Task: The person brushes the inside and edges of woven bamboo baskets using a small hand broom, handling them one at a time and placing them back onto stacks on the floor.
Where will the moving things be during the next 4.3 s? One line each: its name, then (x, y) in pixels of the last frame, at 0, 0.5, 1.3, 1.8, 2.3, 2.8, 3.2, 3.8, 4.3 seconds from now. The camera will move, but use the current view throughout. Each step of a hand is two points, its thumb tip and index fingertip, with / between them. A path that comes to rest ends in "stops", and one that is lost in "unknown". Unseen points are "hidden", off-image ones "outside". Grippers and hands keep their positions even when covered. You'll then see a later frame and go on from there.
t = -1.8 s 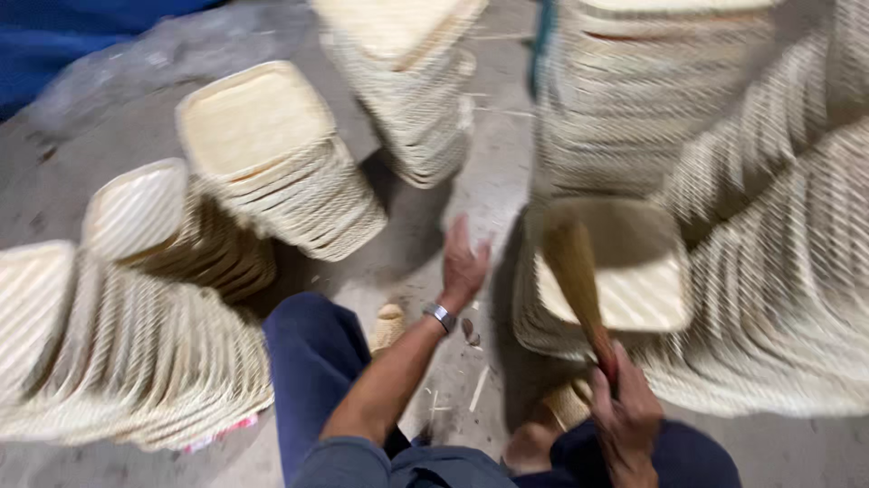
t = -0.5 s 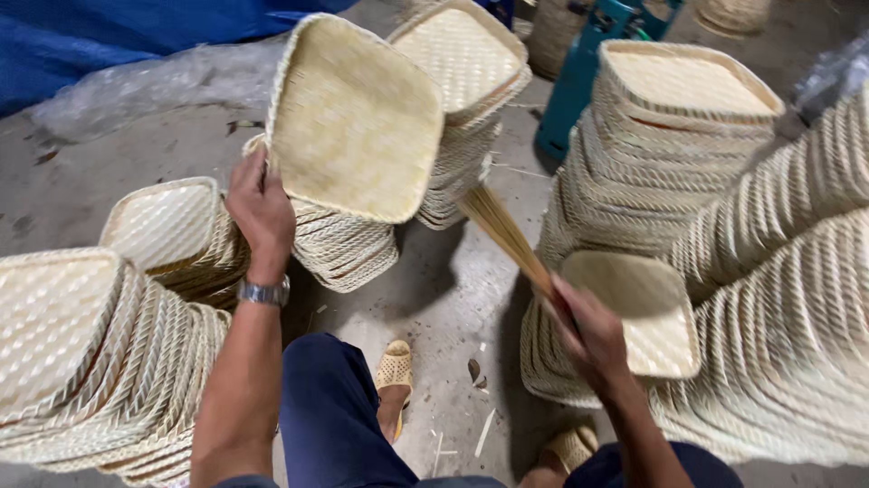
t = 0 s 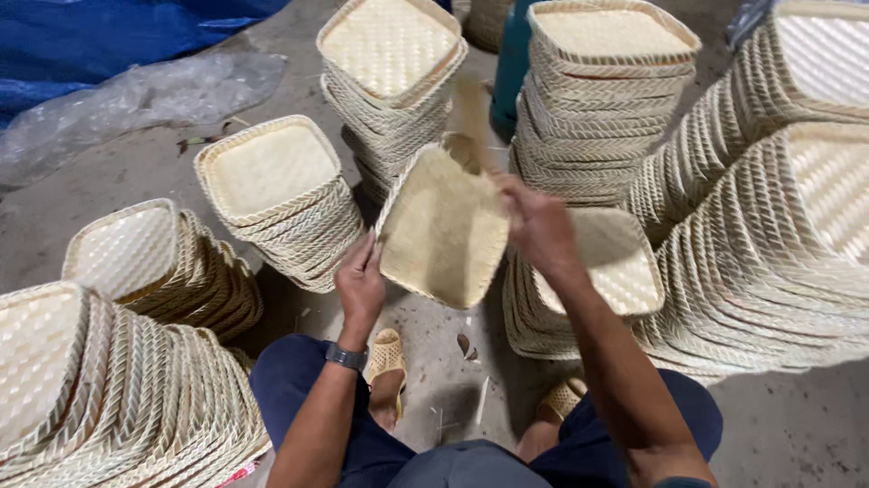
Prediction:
small straw hand broom with red handle: (482, 146) (598, 192) (504, 239) (425, 300) (500, 285) (457, 275) (507, 228) (569, 217) (703, 302)
square woven bamboo basket: (441, 228) (463, 253) (451, 271) (436, 264) (412, 235) (399, 222) (409, 249) (424, 228) (600, 255)
left hand: (372, 250)/(367, 232) (368, 258)/(365, 241) (443, 273)/(448, 270) (406, 266)/(410, 239) (365, 254)/(366, 230) (360, 241)/(360, 218) (341, 252)/(347, 234) (425, 275)/(428, 259) (587, 315)/(605, 309)
right hand: (492, 227)/(493, 240) (572, 259)/(575, 256) (529, 302)/(534, 282) (501, 316)/(489, 301) (512, 321)/(510, 310) (505, 310)/(490, 298) (537, 270)/(532, 259) (592, 295)/(590, 272) (694, 370)/(723, 354)

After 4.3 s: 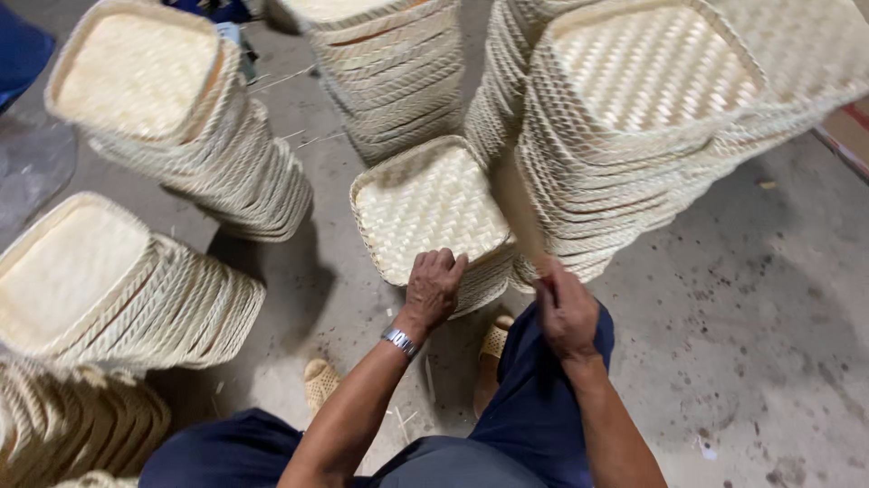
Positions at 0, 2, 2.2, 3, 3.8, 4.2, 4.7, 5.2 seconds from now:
small straw hand broom with red handle: (523, 217) hidden (435, 243) (269, 302) (356, 204) (372, 236) (317, 278) (287, 241)
square woven bamboo basket: (68, 271) (67, 273) (60, 263) (315, 274) (311, 320) (292, 317) (304, 316) (252, 310)
left hand: (447, 271)/(461, 256) (31, 340)/(32, 346) (6, 340)/(1, 349) (247, 329)/(233, 315) (200, 332)/(198, 313) (311, 304)/(307, 293) (260, 335)/(254, 311) (200, 338)/(184, 313)

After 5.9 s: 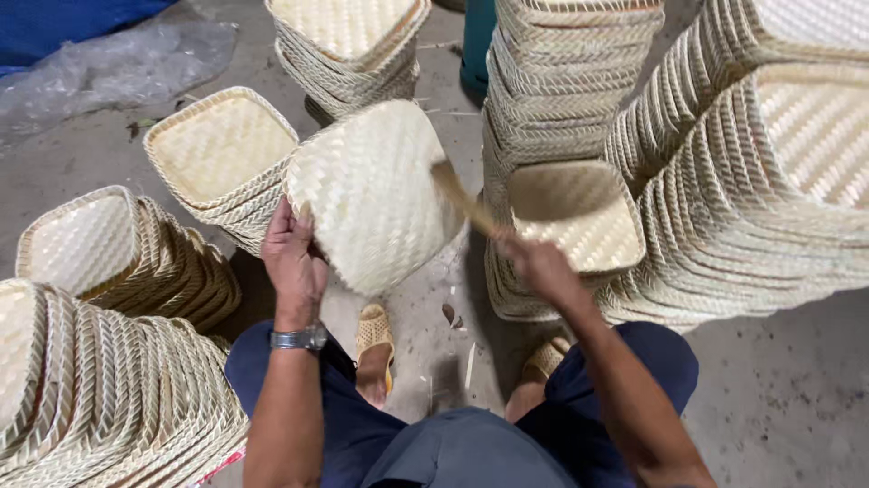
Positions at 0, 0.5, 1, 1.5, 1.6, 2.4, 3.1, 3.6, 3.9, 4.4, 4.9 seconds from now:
small straw hand broom with red handle: (468, 206) (625, 221) (716, 275) (739, 280) (739, 279) (723, 275) (742, 287) (672, 256) (632, 238) (568, 209) (594, 186)
square woven bamboo basket: (376, 197) (489, 211) (591, 201) (587, 211) (592, 207) (570, 208) (583, 215) stops
square woven bamboo basket: (220, 148) (220, 148) (220, 148) (220, 148) (220, 148) (220, 148) (220, 148) (220, 148) (229, 144) (273, 140) (446, 218)
left hand: (316, 216)/(300, 191) (488, 252)/(498, 234) (624, 260)/(628, 260) (618, 264)/(628, 251) (614, 256)/(617, 231) (512, 210)/(503, 201) (478, 205)/(459, 196) (256, 179)/(236, 167) (252, 187)/(248, 193) (300, 208)/(300, 198) (433, 302)/(410, 275)
right hand: (500, 247)/(490, 240) (637, 293)/(651, 268) (701, 338)/(731, 328) (712, 343)/(742, 333) (711, 343)/(741, 332) (699, 334)/(729, 324) (717, 346)/(734, 329) unknown

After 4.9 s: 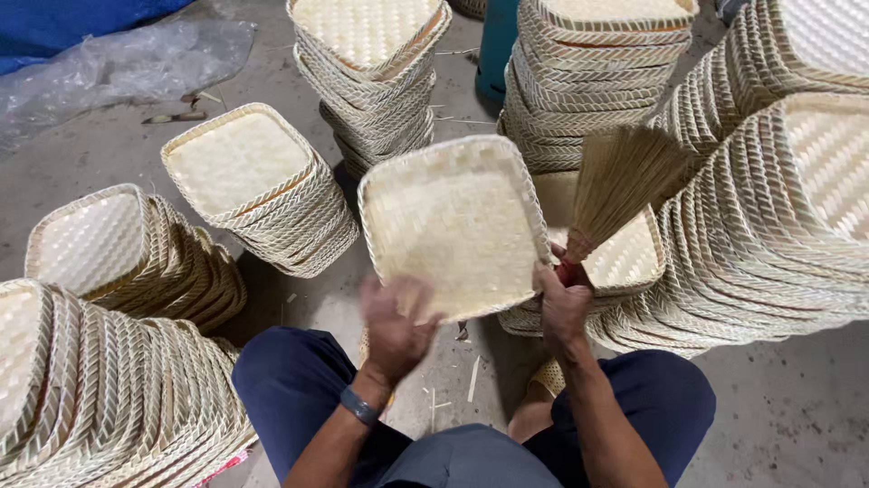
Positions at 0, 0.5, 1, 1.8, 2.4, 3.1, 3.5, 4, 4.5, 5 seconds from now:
small straw hand broom with red handle: (607, 201) (537, 213) (461, 208) (523, 159) (502, 208) (505, 237) (433, 243) (473, 250) (500, 175) (555, 181)
square woven bamboo basket: (455, 228) (439, 259) (402, 228) (422, 251) (446, 263) (414, 267) (399, 248) (380, 226) (398, 206) (452, 259)
left hand: (442, 314)/(420, 286) (347, 251)/(350, 230) (317, 238)/(314, 215) (322, 251)/(328, 228) (434, 252)/(428, 236) (379, 271)/(390, 260) (356, 258)/(362, 239) (325, 243)/(329, 231) (377, 259)/(380, 241) (438, 313)/(417, 275)
right hand: (541, 261)/(551, 242) (554, 280)/(557, 256) (512, 278)/(482, 257) (525, 228)/(537, 209) (487, 282)/(509, 272) (521, 275)/(528, 265) (487, 291)/(475, 273) (511, 281)/(505, 265) (515, 262)/(496, 254) (522, 261)/(525, 250)

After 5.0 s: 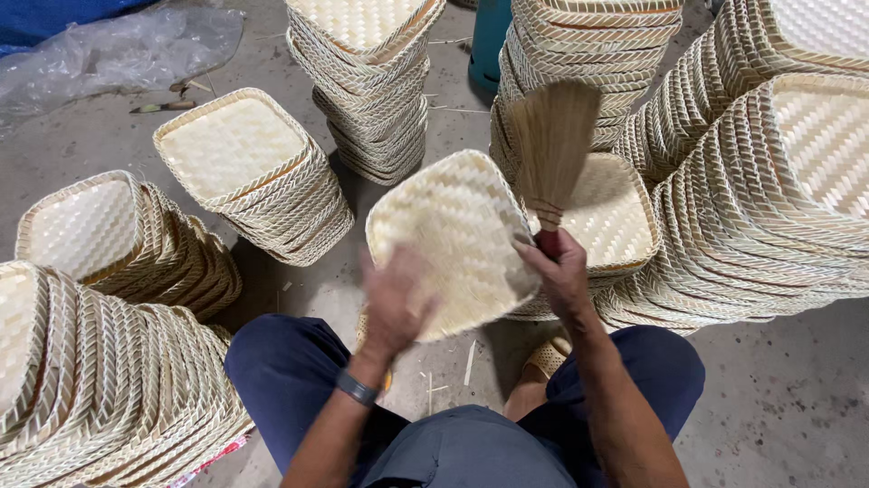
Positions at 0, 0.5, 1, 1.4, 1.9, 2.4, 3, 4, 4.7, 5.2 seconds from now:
small straw hand broom with red handle: (554, 165) (465, 203) (425, 304) (525, 203) (704, 177) (753, 252) (730, 245) hidden (645, 243) (483, 199)
square woven bamboo basket: (451, 244) (439, 254) (389, 217) (446, 223) (567, 202) (617, 193) (625, 200) (589, 218) stops
square woven bamboo basket: (231, 146) (231, 146) (231, 146) (231, 146) (231, 146) (231, 146) (231, 146) (231, 146) (203, 148) (338, 154)
left hand: (437, 296)/(416, 259) (344, 237)/(366, 233) (314, 234)/(334, 245) (346, 257)/(361, 241) (476, 244)/(480, 244) (534, 219)/(534, 228) (537, 229)/(532, 235) (221, 188)/(184, 203) (142, 178)/(142, 178) (223, 164)/(232, 159)
right hand: (520, 244)/(524, 234) (500, 257)/(493, 238) (489, 335)/(463, 313) (526, 271)/(533, 268) (651, 236)/(670, 251) (697, 303)/(710, 312) (686, 298)/(698, 305) unknown

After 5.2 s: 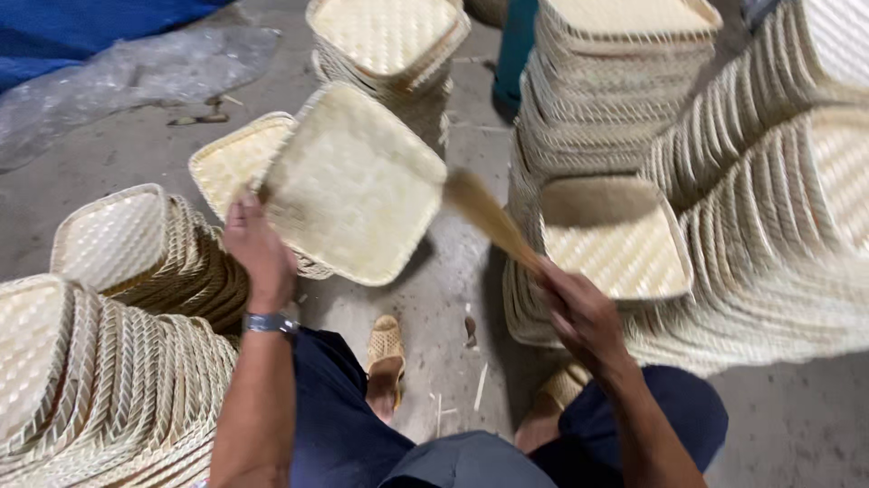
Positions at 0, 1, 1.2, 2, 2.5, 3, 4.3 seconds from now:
small straw hand broom with red handle: (497, 225) (495, 240) (500, 269) (448, 228) (597, 208) (537, 239) (515, 242)
square woven bamboo basket: (353, 183) (432, 239) (434, 252) (457, 260) (434, 276) (450, 285) (398, 276)
left hand: (244, 194)/(252, 189) (346, 253)/(351, 236) (362, 256)/(364, 240) (367, 227)/(373, 223) (342, 229)/(349, 222) (448, 272)/(436, 249) (357, 274)/(357, 249)
right hand: (551, 293)/(552, 259) (512, 285)/(502, 280) (525, 294)/(527, 303) (484, 299)/(485, 284) (566, 285)/(571, 273) (488, 314)/(507, 297) (518, 275)/(521, 256)

